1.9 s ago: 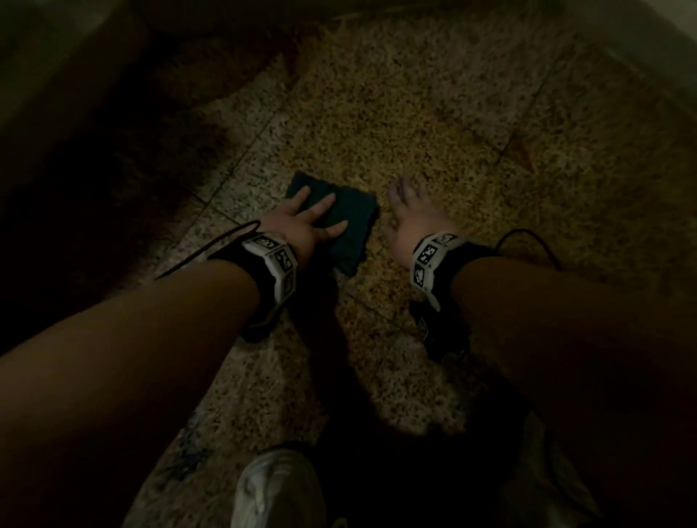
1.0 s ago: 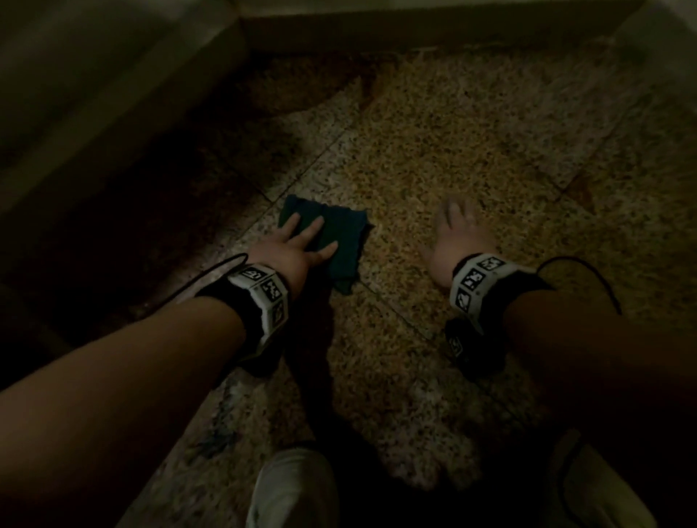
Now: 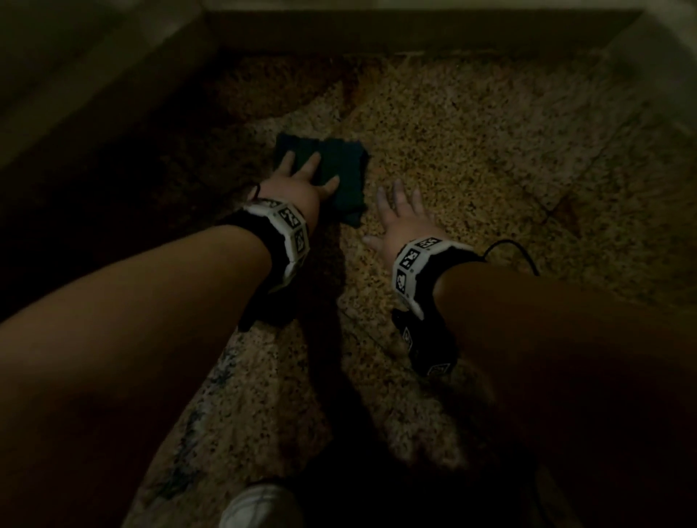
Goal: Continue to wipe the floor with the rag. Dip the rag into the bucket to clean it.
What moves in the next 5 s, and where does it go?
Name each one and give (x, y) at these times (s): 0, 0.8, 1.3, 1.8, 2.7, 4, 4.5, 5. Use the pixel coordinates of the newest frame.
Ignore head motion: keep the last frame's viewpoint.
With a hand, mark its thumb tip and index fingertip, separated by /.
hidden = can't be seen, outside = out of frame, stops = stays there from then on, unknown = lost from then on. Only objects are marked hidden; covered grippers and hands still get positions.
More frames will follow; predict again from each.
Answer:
teal cleaning rag: (321, 176) (315, 148) (289, 173) (254, 192) (255, 180) (213, 159) (218, 135) (226, 101)
left hand: (287, 214)/(337, 177) (286, 185)/(331, 145) (260, 213)/(309, 173) (236, 222)/(275, 181) (239, 220)/(275, 173) (217, 203)/(224, 153) unknown
right hand: (364, 236)/(379, 189) (352, 238)/(374, 189) (351, 238)/(374, 187) (332, 234)/(353, 178) (338, 219)/(348, 168) (311, 226)/(328, 164) (311, 226)/(327, 166) (389, 140)/(395, 127)

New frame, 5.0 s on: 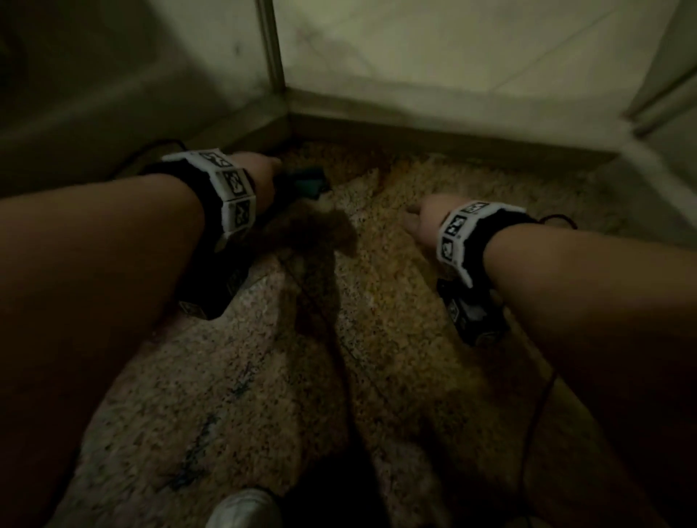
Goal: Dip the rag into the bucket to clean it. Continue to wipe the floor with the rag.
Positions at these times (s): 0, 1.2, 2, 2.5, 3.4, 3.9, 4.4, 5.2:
teal cleaning rag: (294, 183) (254, 72) outside outside outside outside outside (248, 344)
left hand: (270, 181)/(275, 171) (220, 19)/(195, 64) outside outside outside unknown
right hand: (406, 225)/(412, 215) (270, 60)/(278, 51) outside/(1, 237) outside outside outside outside (237, 314)/(212, 337)

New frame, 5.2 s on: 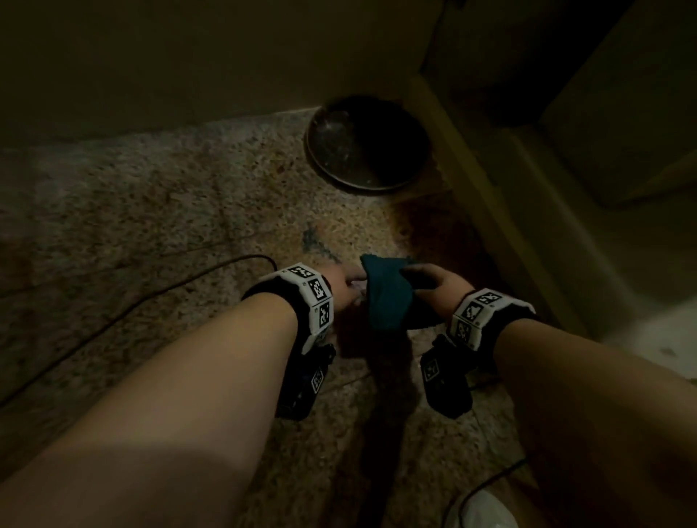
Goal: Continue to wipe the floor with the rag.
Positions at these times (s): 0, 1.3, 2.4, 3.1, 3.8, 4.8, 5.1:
teal cleaning rag: (394, 293) (410, 303) (465, 270) (485, 304) (472, 274) (454, 276) (451, 309)
left hand: (357, 286)/(364, 272) (368, 322)/(361, 282) (405, 331)/(397, 266) (407, 331)/(398, 268) (405, 331)/(397, 267) (405, 327)/(395, 273) (406, 328)/(395, 276)
right hand: (418, 291)/(403, 272) (403, 328)/(394, 294) (453, 291)/(456, 260) (477, 332)/(479, 298) (460, 299)/(462, 270) (441, 301)/(441, 271) (445, 341)/(441, 306)

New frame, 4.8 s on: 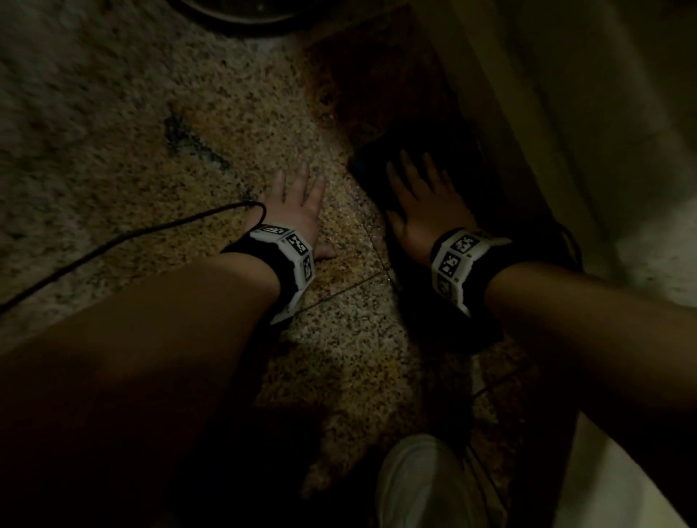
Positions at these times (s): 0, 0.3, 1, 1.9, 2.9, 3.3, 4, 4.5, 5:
teal cleaning rag: (405, 165) (400, 217) (369, 169) (332, 185) (304, 213) (323, 261) (279, 221) (288, 287) (236, 236)
left hand: (336, 250)/(319, 172) (336, 252)/(319, 176) (326, 264)/(295, 185) (314, 272)/(267, 199) (286, 289)/(234, 211) (277, 299)/(229, 215) (223, 340)/(171, 262) (211, 346)/(153, 267) (202, 347)/(153, 268)
right hand: (385, 207)/(388, 160) (391, 264)/(387, 213) (357, 212)/(357, 160) (325, 227)/(318, 177) (297, 256)/(279, 208) (320, 312)/(299, 264) (275, 268)/(253, 224) (289, 332)/(269, 291) (240, 279)/(216, 237)

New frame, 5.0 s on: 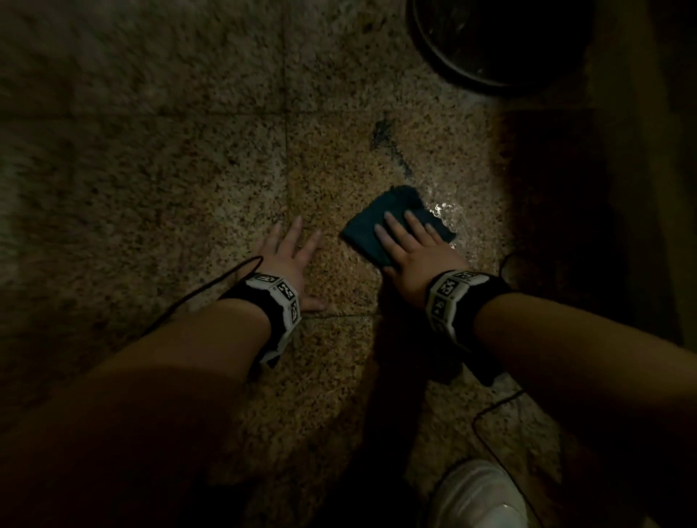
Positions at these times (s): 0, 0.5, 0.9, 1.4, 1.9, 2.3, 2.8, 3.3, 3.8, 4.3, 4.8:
teal cleaning rag: (395, 229) (384, 262) (367, 272) (345, 260) (326, 253) (318, 235) (300, 263) (284, 253) (269, 265) (254, 247) (235, 275)
left hand: (331, 306)/(316, 227) (284, 294)/(296, 221) (265, 297)/(276, 217) (265, 296)/(275, 216) (264, 293)/(274, 216) (251, 290)/(251, 211) (243, 287)/(245, 213) (230, 289)/(238, 217) (215, 288)/(211, 206) (181, 300)/(184, 210) (165, 302)/(171, 211)
right hand: (383, 264)/(376, 223) (357, 294)/(369, 254) (340, 295)/(355, 258) (319, 288)/(332, 249) (302, 278)/(315, 239) (294, 266)/(306, 224) (277, 298)/(284, 253) (262, 292)/(267, 247) (254, 303)/(250, 261) (242, 288)/(236, 245) (229, 317)/(211, 273)

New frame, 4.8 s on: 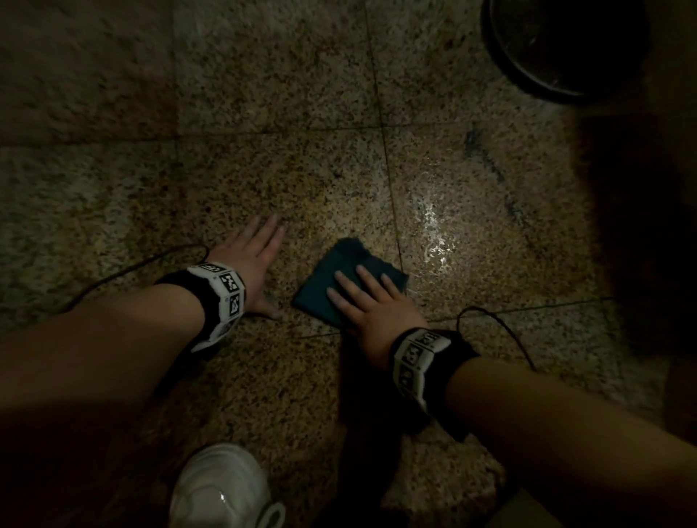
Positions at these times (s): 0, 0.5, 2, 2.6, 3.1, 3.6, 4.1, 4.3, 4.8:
teal cleaning rag: (350, 285) (336, 263) (303, 254) (266, 287) (249, 270) (220, 310) (220, 254) (217, 254) (168, 313)
left hand: (285, 316)/(280, 226) (346, 313)/(347, 240) (318, 289)/(330, 252) (268, 318)/(292, 281) (249, 303)/(278, 270) (222, 345)/(248, 311) (227, 282)/(249, 251) (224, 283)/(245, 253) (173, 346)/(195, 310)
right hand: (348, 327)/(326, 284) (392, 238)/(392, 215) (383, 268)/(385, 225) (364, 272)/(326, 232) (346, 274)/(326, 232) (307, 280)/(286, 240) (308, 290)/(285, 249) (289, 268)/(288, 259) (245, 276)/(233, 240)

